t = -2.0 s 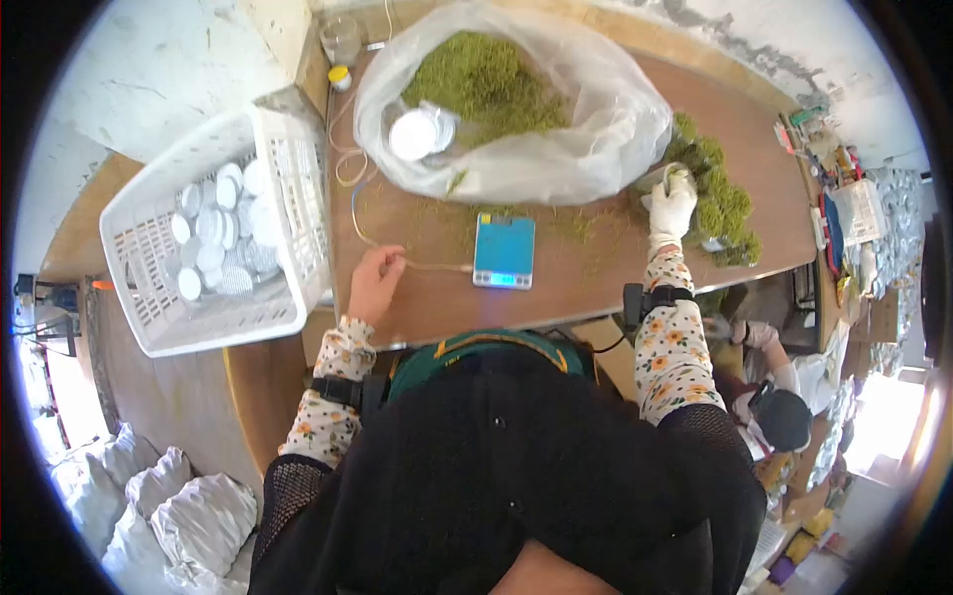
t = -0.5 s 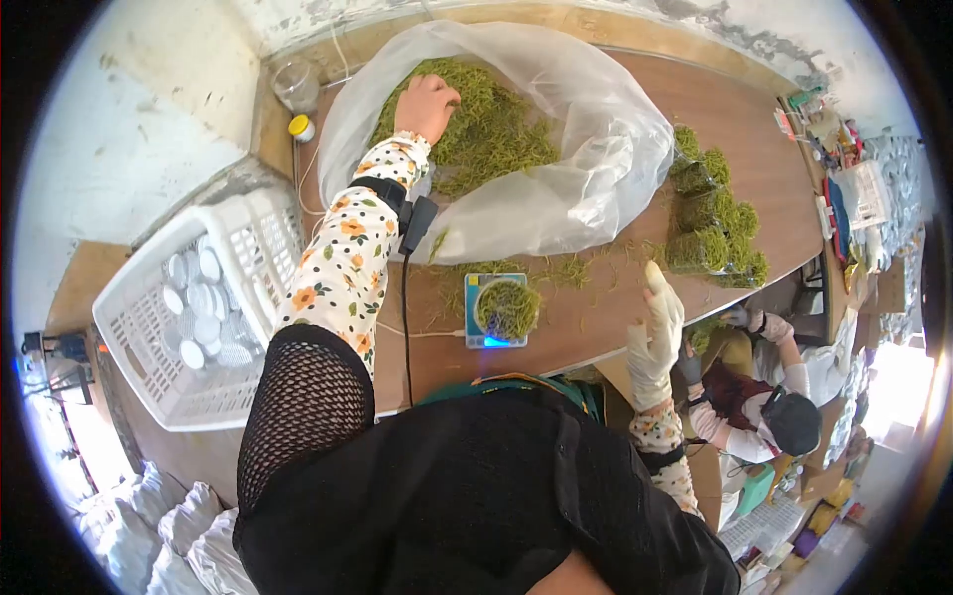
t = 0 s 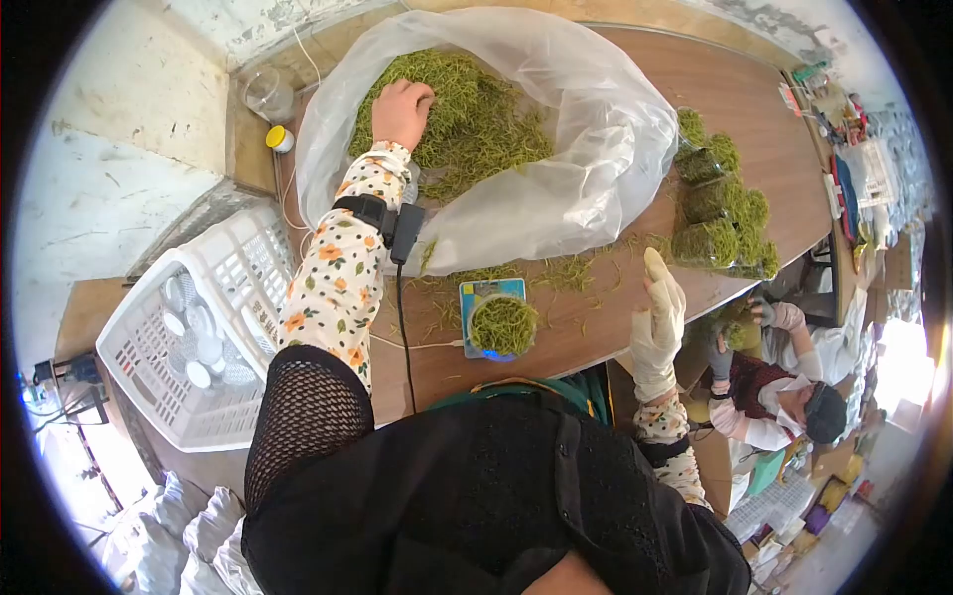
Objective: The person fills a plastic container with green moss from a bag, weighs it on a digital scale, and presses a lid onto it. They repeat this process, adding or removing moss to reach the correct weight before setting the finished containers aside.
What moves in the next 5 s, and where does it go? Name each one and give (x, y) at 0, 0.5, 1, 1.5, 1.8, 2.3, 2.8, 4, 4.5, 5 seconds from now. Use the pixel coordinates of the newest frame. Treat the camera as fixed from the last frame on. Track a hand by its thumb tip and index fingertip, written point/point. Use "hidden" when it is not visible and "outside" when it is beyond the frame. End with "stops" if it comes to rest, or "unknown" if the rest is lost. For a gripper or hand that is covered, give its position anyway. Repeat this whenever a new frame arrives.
clump of green moss: hidden hidden hidden hidden hidden (531, 146) (524, 304) hidden hidden hidden
left hand: (430, 101)/(431, 98) (427, 105)/(439, 104) (406, 140)/(407, 137) (395, 433)/(395, 432) (425, 464)/(422, 464) (408, 441)/(392, 414) (513, 355)/(446, 289) (523, 354)/(476, 292) (445, 359)/(357, 314) (382, 400)/(319, 379)
right hand: (643, 306)/(650, 277) (637, 324)/(646, 306) (603, 164)/(601, 127) (483, 172)/(489, 140) (492, 143)/(496, 130) (535, 131)/(530, 119) (530, 303)/(521, 278) (486, 322)/(496, 294) (521, 175)/(538, 139) (529, 137)/(534, 122)

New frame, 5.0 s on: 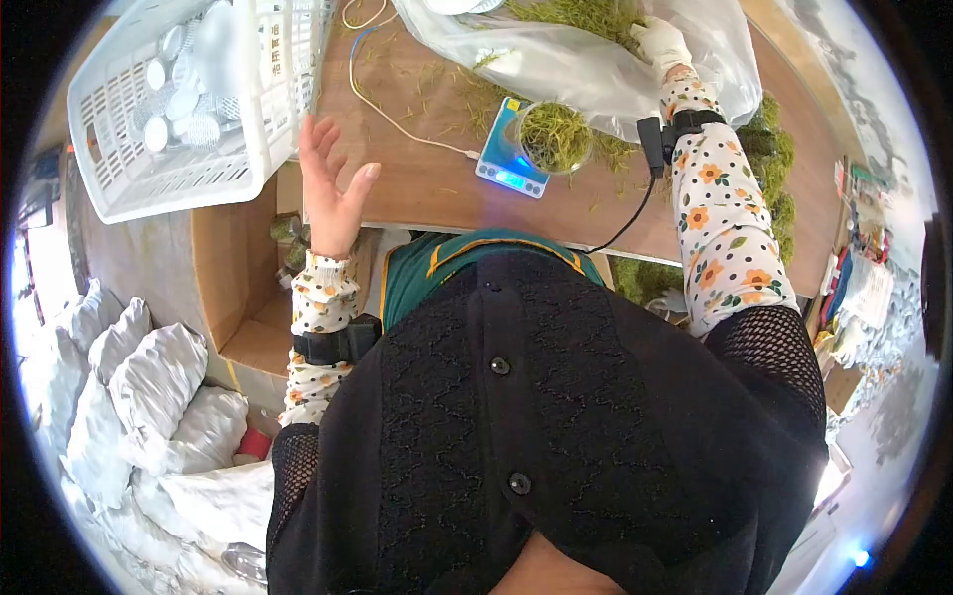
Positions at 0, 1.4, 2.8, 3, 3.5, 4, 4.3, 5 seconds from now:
clear plastic jar of moss: (549, 137) (549, 137) (549, 137) (549, 137) (554, 138) (549, 134) (545, 134) (522, 140)
round white lid: outside outside (592, 68) (657, 164) (615, 168) (563, 126) (560, 125) (517, 145)
left hand: (375, 166)/(309, 116) (396, 160)/(361, 94) (607, 105)/outside (630, 187)/(739, 119) (530, 182)/(542, 89) (547, 176)/(564, 105) (551, 183)/(555, 83) (551, 180)/(536, 69)
right hand: (631, 26)/(638, 19) (654, 106)/(647, 67) (749, 161)/(710, 95) (745, 147)/(700, 62) (633, 135)/(612, 123) (542, 126)/(587, 84) (532, 131)/(586, 85) (507, 159)/(516, 110)

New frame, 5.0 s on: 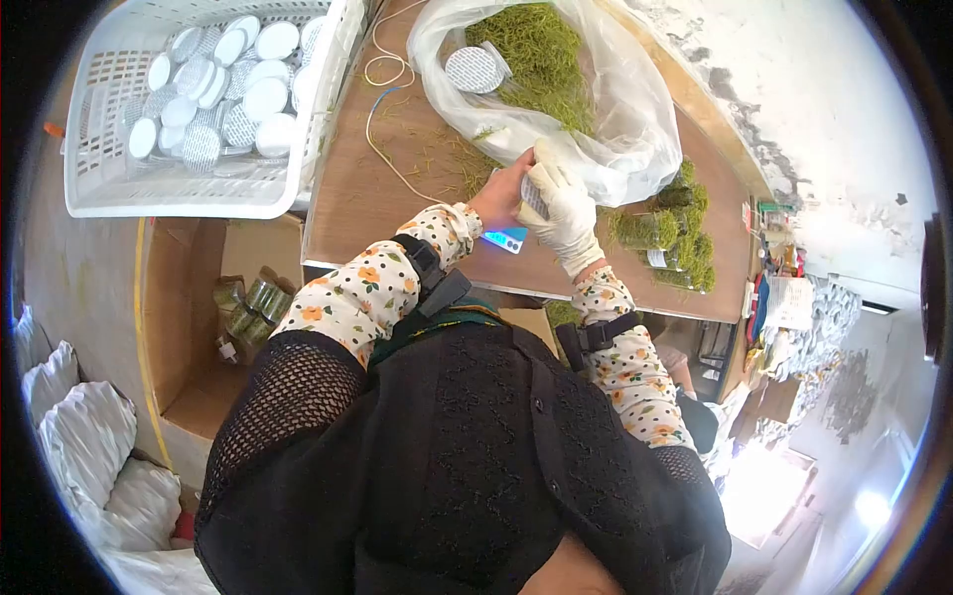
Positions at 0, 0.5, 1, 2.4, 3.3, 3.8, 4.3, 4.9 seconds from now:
clear plastic jar of moss: (529, 193) (535, 194) (533, 196) (619, 177) (507, 164) (286, 277) (214, 323) hidden
round white lid: (535, 193) (540, 193) (540, 193) (677, 180) (558, 141) (313, 271) hidden hidden
clear plastic jar of moss: hidden hidden hidden (657, 235) (657, 235) (657, 235) (644, 234) (667, 217)
left hand: (546, 226)/(540, 141) (540, 225)/(539, 142) (548, 222)/(547, 158) (595, 144)/(601, 152) (476, 130)/(494, 136) (251, 265)/(252, 243) (189, 308)/(161, 306) (224, 285)/(198, 263)
right hand: (519, 207)/(532, 169) (531, 201)/(538, 167) (532, 204)/(535, 170) (696, 188)/(697, 163) (572, 150)/(578, 117) (679, 220)/(691, 205) (647, 230)/(661, 221) (668, 225)/(680, 217)

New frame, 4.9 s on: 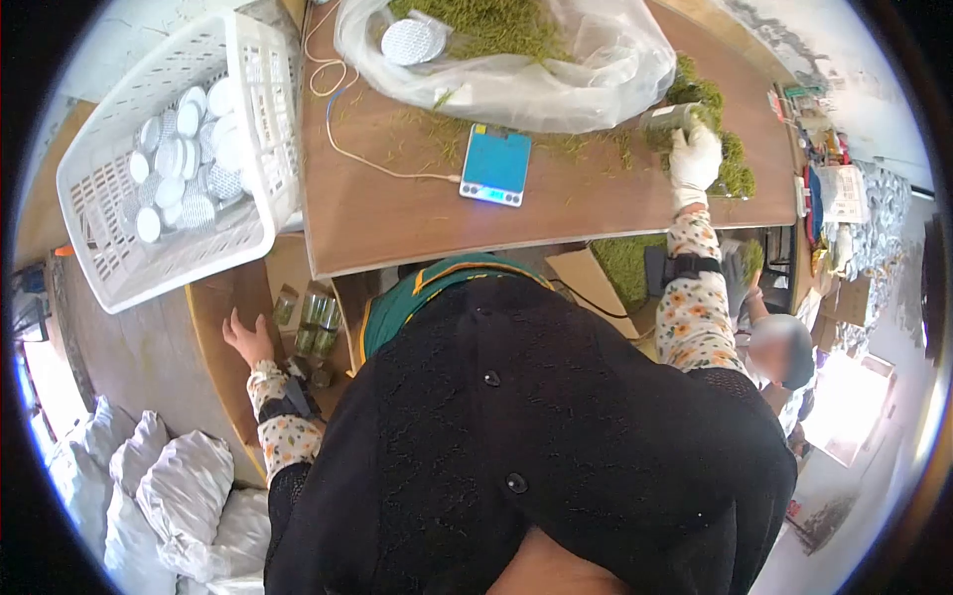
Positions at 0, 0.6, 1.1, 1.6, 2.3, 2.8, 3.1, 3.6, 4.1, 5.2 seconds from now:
clear plastic jar of moss: (675, 123) (518, 140) stops
left hand: (259, 319)/(231, 308) (282, 287)/(282, 283) (331, 243)/(333, 235) (355, 196)/(334, 168) (357, 193)/(328, 171) (355, 192)/(329, 169) (358, 194)/(333, 170) stops
right hand: (677, 132)/(687, 119) (521, 166)/(519, 142) (546, 153)/(547, 126) outside outside (530, 11)/(525, 3) (546, 27)/(546, 15) (539, 20)/(541, 13) (517, 26)/(513, 13) (581, 4)/outside

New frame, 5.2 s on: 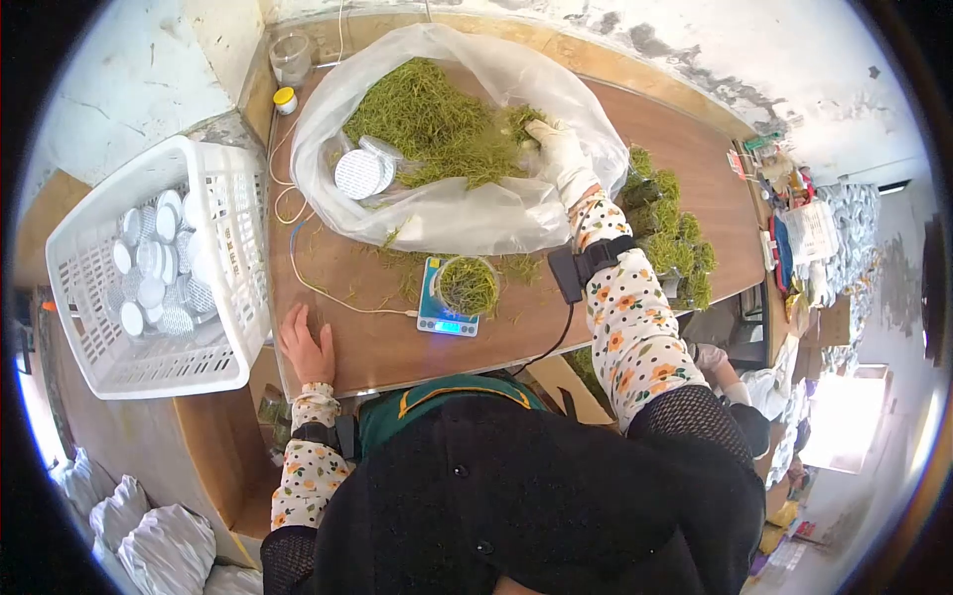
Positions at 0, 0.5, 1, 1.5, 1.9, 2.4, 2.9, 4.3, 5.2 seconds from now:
small tuft of green moss: (521, 122) (523, 137) (494, 266) hidden hidden hidden hidden hidden hidden
right hand: (527, 121)/(524, 115) (526, 133)/(521, 128) (504, 262)/(495, 252) (515, 274)/(514, 258) (586, 271)/(599, 257) (510, 273)/(531, 248) (553, 277)/(552, 270) (488, 154)/(491, 136) (544, 155)/(540, 150)

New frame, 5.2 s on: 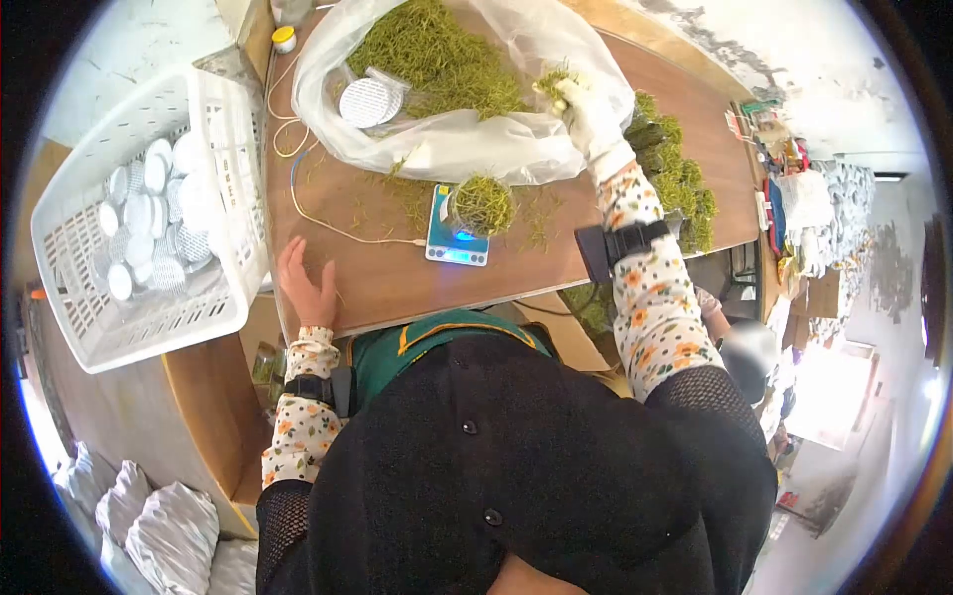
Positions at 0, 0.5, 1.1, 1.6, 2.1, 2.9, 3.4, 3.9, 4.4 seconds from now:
small tuft of green moss: (555, 86) (503, 192) hidden hidden hidden hidden hidden hidden hidden
left hand: (329, 260)/(302, 237) (487, 250)/(456, 165) (494, 236)/(485, 162) (500, 237)/(493, 163) (501, 202)/(495, 151) (400, 177)/(398, 149) (387, 165)/(386, 153) (371, 145)/(369, 124) (386, 113)/(365, 61)
right hand: (560, 84)/(556, 80) (516, 190)/(510, 178) (482, 206)/(474, 194) (507, 201)/(496, 188) (564, 178)/(553, 166) (523, 217)/(523, 202) (565, 219)/(566, 217) (572, 202)/(572, 188) (497, 194)/(501, 190)

